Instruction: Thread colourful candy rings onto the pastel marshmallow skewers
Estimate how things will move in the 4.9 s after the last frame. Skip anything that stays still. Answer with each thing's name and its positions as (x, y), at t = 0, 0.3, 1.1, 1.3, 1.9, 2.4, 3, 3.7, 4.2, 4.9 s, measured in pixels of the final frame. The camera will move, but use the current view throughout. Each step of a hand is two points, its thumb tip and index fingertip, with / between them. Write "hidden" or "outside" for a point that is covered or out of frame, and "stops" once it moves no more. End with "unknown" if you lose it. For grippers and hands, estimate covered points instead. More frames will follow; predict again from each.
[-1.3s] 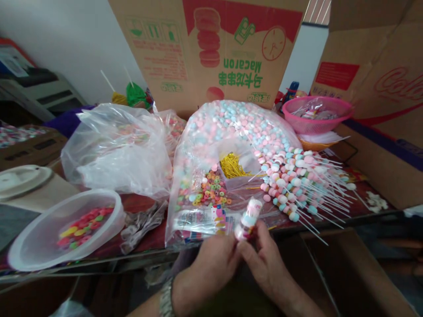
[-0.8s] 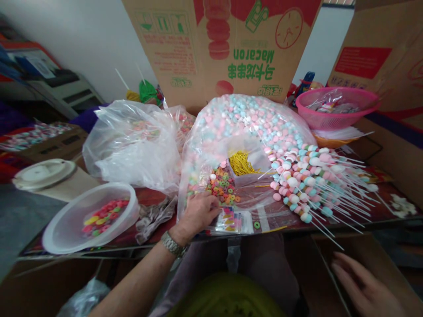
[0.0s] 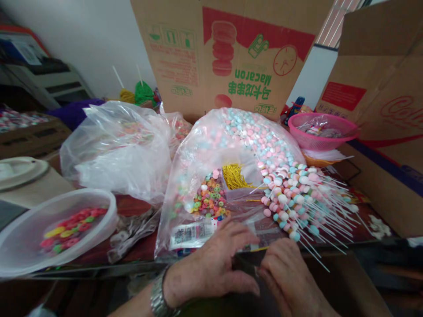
pastel marshmallow skewer: hidden hidden (250, 235) (254, 239) (278, 220) (263, 245) (262, 241) (230, 237) (222, 231) (223, 229)
clear printed candy wrapper: (248, 249) (241, 237) (211, 221) (216, 221) (216, 229) (218, 236) (221, 230) (212, 220) (215, 217) (217, 222)
left hand: (254, 284)/(254, 248) (241, 243)/(234, 250) (203, 231)/(215, 227) (207, 232)/(217, 228) (208, 239)/(217, 234) (211, 237)/(222, 236) (215, 236)/(219, 241) (215, 204)/(205, 193) (224, 208)/(226, 213) (201, 191)/(206, 194)
right hand: (268, 268)/(270, 281) (257, 222)/(264, 241) (280, 245)/(274, 242) (298, 262)/(289, 253) (316, 253)/(307, 243) (313, 267)/(300, 257) (309, 269)/(298, 260) (256, 268)/(257, 289) (231, 252)/(230, 269) (243, 260)/(237, 267)

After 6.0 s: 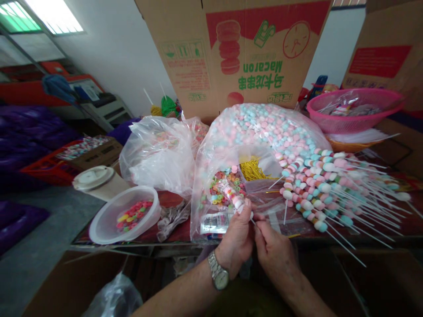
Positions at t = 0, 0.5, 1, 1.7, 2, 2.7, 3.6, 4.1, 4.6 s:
pastel marshmallow skewer: (235, 197) (236, 208) (236, 208) (236, 197) (230, 196) (223, 233) (227, 265) (220, 247) (215, 233)
clear printed candy wrapper: (233, 195) (232, 202) (232, 204) (236, 196) (230, 194) (233, 230) (226, 267) (219, 248) (214, 234)
left hand: (246, 198)/(253, 209) (235, 186)/(238, 189) (234, 187)/(239, 196) (254, 199)/(257, 205) (251, 202)/(259, 216) (247, 232)/(248, 227) (239, 223)/(233, 228) (243, 253)/(249, 251) (222, 207)/(222, 214)
right hand: (259, 230)/(252, 227) (254, 232)/(254, 245) (256, 233)/(251, 240) (258, 222)/(252, 227) (256, 229)/(249, 235) (265, 229)/(273, 246) (252, 240)/(240, 227) (245, 246)/(256, 278) (250, 168)/(252, 164)

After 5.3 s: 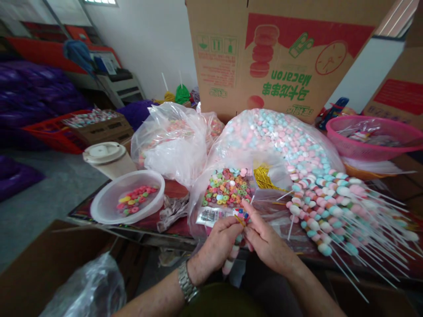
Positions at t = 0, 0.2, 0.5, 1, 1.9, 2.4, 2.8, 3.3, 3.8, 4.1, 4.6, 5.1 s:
pastel marshmallow skewer: (233, 252) (233, 267) (234, 263) (236, 220) (295, 247) hidden hidden hidden hidden hidden hidden hidden
clear printed candy wrapper: (232, 254) (233, 269) (233, 265) (236, 220) (294, 245) hidden hidden hidden hidden hidden hidden hidden
gold twist tie: (241, 221) (247, 229) (250, 235) (256, 226) hidden hidden hidden hidden hidden hidden hidden hidden
clear printed candy wrapper: hidden hidden hidden hidden hidden (232, 220) (238, 219) (243, 210) (242, 225) (257, 234) (260, 226) (247, 210)
left hand: (245, 226)/(246, 237) (251, 236)/(249, 248) (252, 237)/(248, 247) (246, 220)/(232, 202) unknown
right hand: (245, 229)/(241, 204) (250, 234)/(246, 205) (249, 238)/(244, 217) (255, 235)/(246, 239) (290, 263)/(289, 248) unknown

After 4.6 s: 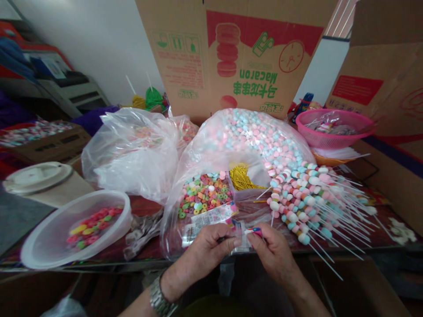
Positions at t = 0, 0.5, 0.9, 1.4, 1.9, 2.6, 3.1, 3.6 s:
pastel marshmallow skewer: hidden hidden (282, 208) (270, 246) (235, 233) (231, 232) (229, 229) (222, 220)
clear printed candy wrapper: (239, 232) (224, 218) (224, 221) (237, 241) (220, 219) (217, 217) (222, 221) (221, 218)
left hand: (241, 241)/(241, 248) (214, 228)/(223, 224) (212, 228)/(222, 224) (228, 238)/(236, 234) (220, 205)/(219, 193) (213, 191)/(216, 192) (213, 192)/(220, 200) (236, 215)/(238, 218)
right hand: (250, 233)/(254, 246) (268, 183)/(276, 173) (302, 234)/(298, 225) (309, 255)/(292, 245) (259, 259)/(255, 268) (251, 254)/(246, 258) (251, 254)/(242, 253) (241, 249)/(237, 258)

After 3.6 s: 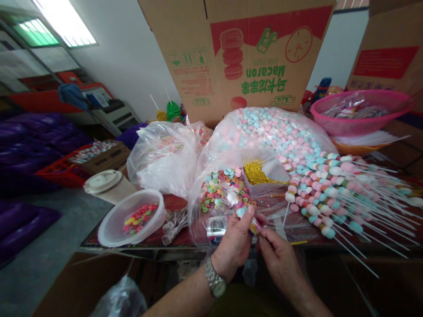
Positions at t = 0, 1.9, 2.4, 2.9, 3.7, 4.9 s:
pastel marshmallow skewer: (239, 210) (235, 258) hidden hidden (234, 248) (236, 213)
clear printed candy wrapper: (238, 209) (239, 252) (235, 232) (232, 217) (235, 245) (237, 208)
gold twist tie: hidden hidden hidden hidden (239, 221) (228, 241)
left hand: (251, 204)/(253, 208) (251, 246)/(252, 256) (248, 267)/(246, 266) (236, 214)/(237, 218) (243, 232)/(249, 237) (216, 242)/(230, 260)
right hand: (258, 236)/(255, 245) (258, 226)/(252, 229) (253, 268)/(261, 284) (257, 174)/(260, 174) (246, 226)/(241, 200) (235, 235)/(238, 251)

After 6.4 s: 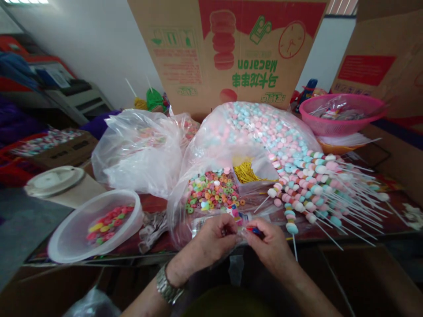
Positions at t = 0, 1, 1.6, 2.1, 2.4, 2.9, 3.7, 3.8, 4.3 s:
pastel marshmallow skewer: hidden (282, 195) (276, 232) (262, 236) (243, 236) (235, 227) (235, 221) (233, 220) (227, 196)
clear printed candy wrapper: (240, 231) (226, 214) (235, 221) (244, 232) (225, 219) (226, 214) (231, 217) (230, 216) (227, 194)
left hand: (238, 236)/(235, 237) (221, 222)/(229, 218) (230, 227)/(236, 222) (240, 231)/(247, 221) (220, 208)/(215, 191) (222, 198)/(228, 192) (240, 206)/(241, 206) (237, 200)/(235, 201) (254, 217)/(264, 236)
right hand: (244, 232)/(244, 236) (280, 204)/(278, 216) (306, 249)/(292, 242) (291, 252)/(280, 255) (263, 255)/(259, 269) (246, 248)/(251, 270) (252, 243)/(249, 255) (253, 244)/(247, 254) (248, 240)/(236, 234)

